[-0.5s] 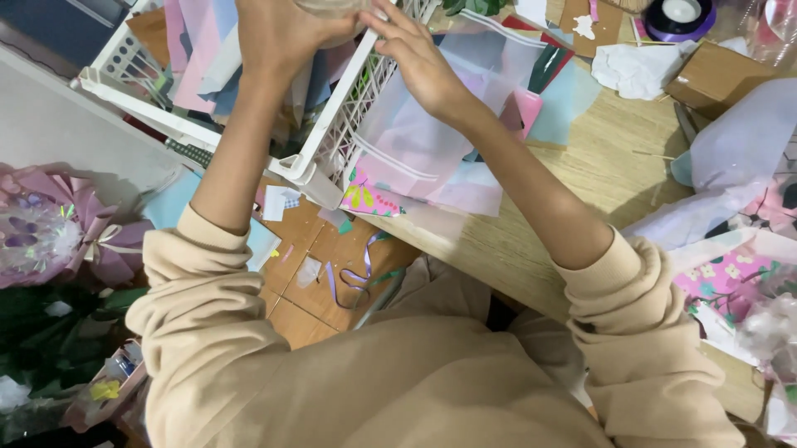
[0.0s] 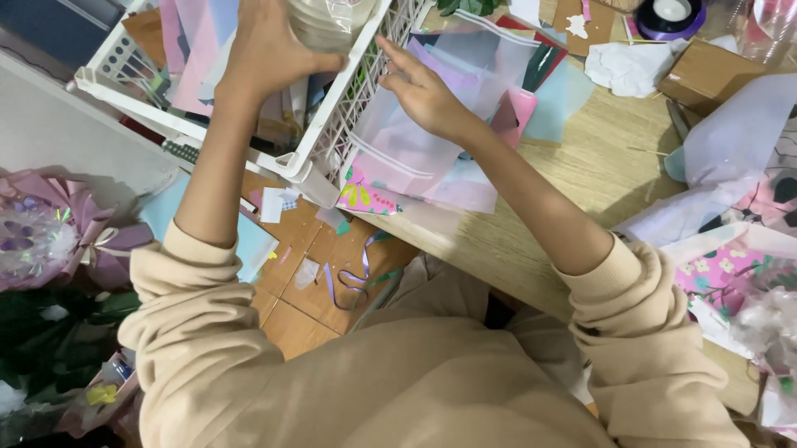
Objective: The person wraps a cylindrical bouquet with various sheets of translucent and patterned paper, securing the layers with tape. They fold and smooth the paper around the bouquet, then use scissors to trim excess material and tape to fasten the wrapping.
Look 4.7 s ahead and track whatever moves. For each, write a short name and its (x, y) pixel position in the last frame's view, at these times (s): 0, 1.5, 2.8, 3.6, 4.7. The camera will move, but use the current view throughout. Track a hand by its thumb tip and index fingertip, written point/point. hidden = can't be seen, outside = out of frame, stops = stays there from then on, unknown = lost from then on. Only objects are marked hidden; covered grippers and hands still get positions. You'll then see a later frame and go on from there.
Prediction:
wrapped bouquet with cardboard stem: (745, 177) (787, 149) (712, 117) (701, 118) (686, 139)
pink-handled scissors: hidden (736, 218) (737, 261) (445, 129) (462, 136)
right hand: (384, 77)/(377, 35) (699, 269)/(713, 247) (743, 326)/(738, 298) (432, 163)/(458, 158) (615, 221)/(654, 204)

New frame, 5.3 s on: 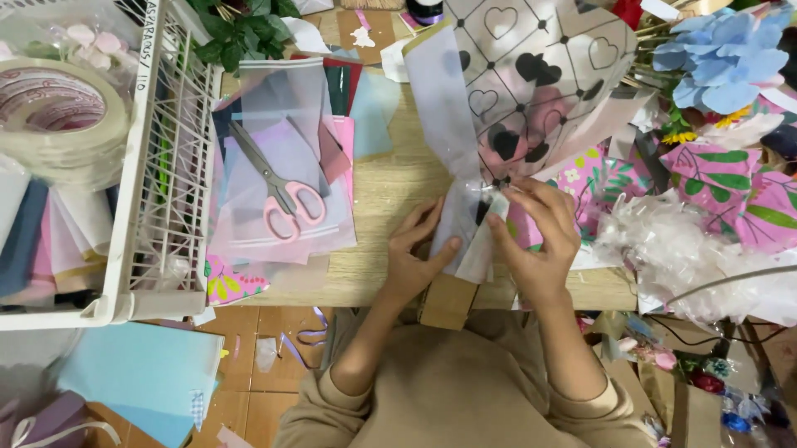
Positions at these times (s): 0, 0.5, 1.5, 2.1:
wrapped bouquet with cardboard stem: (498, 139) (485, 150) (480, 165) (481, 168)
left hand: (459, 237)/(441, 196) (465, 250)/(442, 200) (487, 270)/(487, 242) (490, 224)/(488, 196)
right hand: (487, 213)/(509, 188) (489, 197)/(494, 186) (499, 194)/(512, 172) (506, 206)/(513, 198)

